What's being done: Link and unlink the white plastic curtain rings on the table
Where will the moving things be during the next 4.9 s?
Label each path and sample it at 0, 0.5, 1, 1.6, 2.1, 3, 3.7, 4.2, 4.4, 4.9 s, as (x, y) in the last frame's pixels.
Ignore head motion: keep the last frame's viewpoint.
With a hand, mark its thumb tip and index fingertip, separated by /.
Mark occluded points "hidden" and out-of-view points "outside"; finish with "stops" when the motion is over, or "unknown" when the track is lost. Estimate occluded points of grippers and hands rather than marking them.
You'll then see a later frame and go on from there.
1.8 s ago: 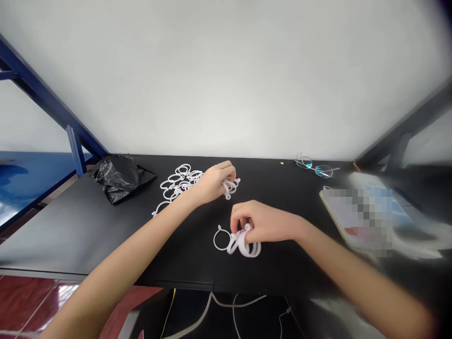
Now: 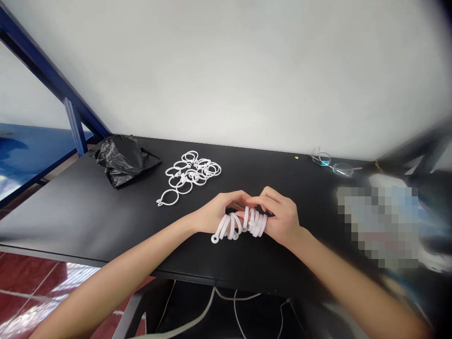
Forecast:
bunch of white curtain rings: (239, 224) (244, 224) (233, 216) (227, 205) (231, 212) (228, 205) (228, 209) (231, 216) (231, 218) (241, 208)
left hand: (248, 224)/(255, 210) (252, 226)/(258, 214) (248, 215)/(252, 200) (238, 204)/(240, 196) (241, 206)/(247, 194) (244, 202)/(255, 188) (249, 208)/(247, 208) unknown
right hand: (244, 209)/(245, 206) (250, 215)/(247, 212) (261, 205)/(253, 208) (251, 199)/(254, 199) (251, 199)/(256, 197) (251, 204)/(252, 195) (233, 225)/(243, 198) (230, 232)/(238, 196) (229, 235)/(233, 202) (237, 227)/(237, 192)

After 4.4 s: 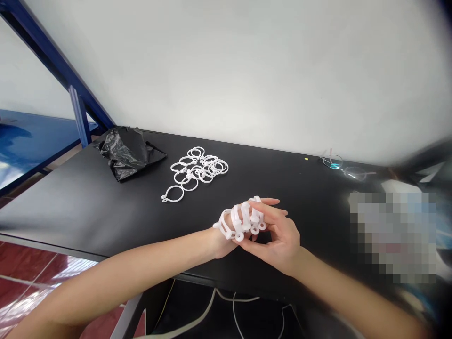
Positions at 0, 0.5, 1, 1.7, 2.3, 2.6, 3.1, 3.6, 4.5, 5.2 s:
bunch of white curtain rings: (241, 219) (252, 210) (251, 214) (250, 211) (251, 214) (248, 215) (251, 219) (250, 216) (252, 219) (248, 221)
left hand: (264, 214)/(279, 204) (264, 220)/(268, 215) (258, 216)/(265, 208) (267, 221)/(268, 194) (261, 220)/(269, 199) (260, 219)/(265, 208) (253, 220)/(270, 196) (262, 222)/(269, 195) (256, 223)/(267, 209) (253, 225)/(265, 215)
right hand: (238, 237)/(245, 203) (248, 230)/(248, 193) (255, 227)/(245, 189) (246, 238)/(247, 220) (255, 226)/(244, 225) (259, 210)/(247, 227) (253, 206)/(247, 232) (245, 225)/(245, 231) (243, 223)/(243, 234) (255, 212)/(239, 237)

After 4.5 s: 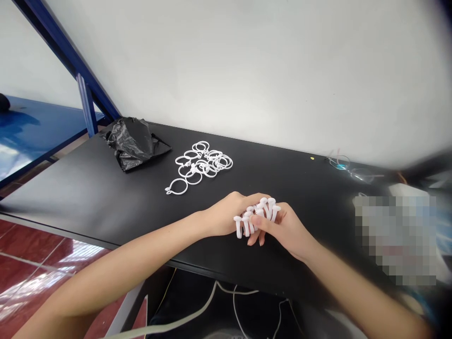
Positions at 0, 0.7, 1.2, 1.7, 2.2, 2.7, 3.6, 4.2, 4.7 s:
bunch of white curtain rings: (256, 216) (252, 218) (249, 211) (248, 209) (249, 211) (248, 207) (249, 209) (248, 211) (243, 208)
left hand: (260, 220)/(271, 207) (256, 222)/(269, 213) (251, 208)/(259, 206) (242, 207)/(258, 198) (250, 213)/(260, 206) (247, 206)/(255, 198) (251, 207)/(249, 209) (245, 200)/(247, 204) (246, 201)/(242, 205)
right hand: (248, 220)/(246, 230) (260, 209)/(243, 233) (255, 212)/(257, 223) (256, 207)/(253, 218) (258, 212)/(259, 236) (267, 208)/(265, 218) (265, 208)/(267, 214) (264, 198)/(266, 215) (269, 201)/(267, 219)

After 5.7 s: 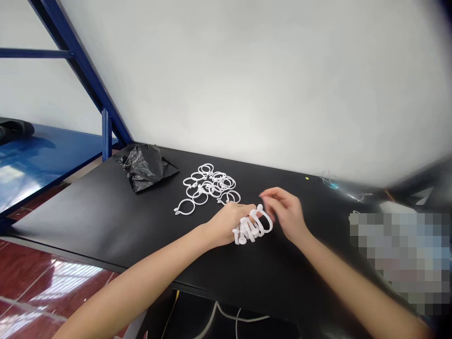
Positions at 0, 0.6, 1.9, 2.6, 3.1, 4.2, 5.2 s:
bunch of white curtain rings: (251, 225) (249, 228) (249, 236) (250, 233) (239, 229) (249, 246) (236, 203)
left hand: (255, 218)/(248, 225) (248, 228)/(244, 228) (248, 231)/(245, 236) (245, 224)/(244, 232) (257, 219)/(252, 217) (257, 231)/(249, 238) (258, 201)/(257, 204)
right hand: (260, 197)/(256, 202) (253, 238)/(249, 234) (262, 232)/(252, 253) (265, 226)/(252, 248) (264, 225)/(255, 237) (267, 232)/(275, 261) (236, 194)/(240, 198)

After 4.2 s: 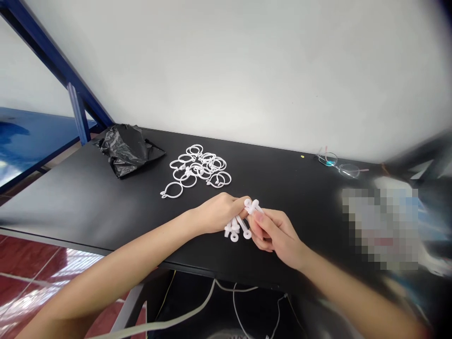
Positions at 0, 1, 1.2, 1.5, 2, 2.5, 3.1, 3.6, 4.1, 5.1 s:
bunch of white curtain rings: (237, 227) (225, 185) (226, 186) (235, 198) (243, 205) (243, 211) (244, 201) (250, 198) (256, 196) (261, 158)
left hand: (246, 212)/(238, 219) (246, 181)/(248, 185) (247, 180)/(248, 184) (249, 182)/(252, 192) (252, 203)/(242, 210) (252, 207)/(242, 210) (252, 211)/(245, 215) (239, 193)/(236, 194) (245, 194)/(233, 203) (225, 178)/(227, 172)
right hand: (254, 212)/(262, 240) (227, 176)/(231, 180) (235, 177)/(234, 179) (248, 205)/(250, 197) (238, 214)/(241, 232) (237, 213)/(235, 239) (242, 210)/(249, 236) (253, 202)/(255, 235) (256, 197)/(262, 231) (258, 152)/(259, 171)

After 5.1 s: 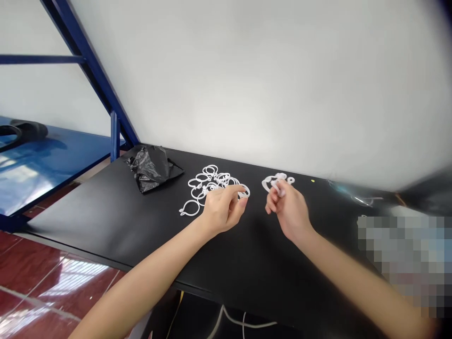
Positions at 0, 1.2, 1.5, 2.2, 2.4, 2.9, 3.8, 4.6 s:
pile of white curtain rings: (215, 183) (222, 186) (221, 188) (264, 218) stops
white curtain ring: (191, 208) (191, 208) (191, 208) (229, 224) (230, 223) (225, 221) (268, 213) (240, 191)
left hand: (247, 201)/(247, 195) (206, 171)/(206, 164) (221, 170)/(222, 169) (260, 180)/(263, 185) (256, 184)/(259, 186) (221, 216)/(228, 216) (270, 213)/(263, 212) (247, 192)/(238, 191)
right hand: (275, 178)/(275, 195) (235, 176)/(233, 168) (223, 195)/(226, 175) (271, 214)/(269, 202) (276, 214)/(273, 204) (297, 209)/(291, 211) (275, 229)/(274, 226) (288, 227)/(295, 204)

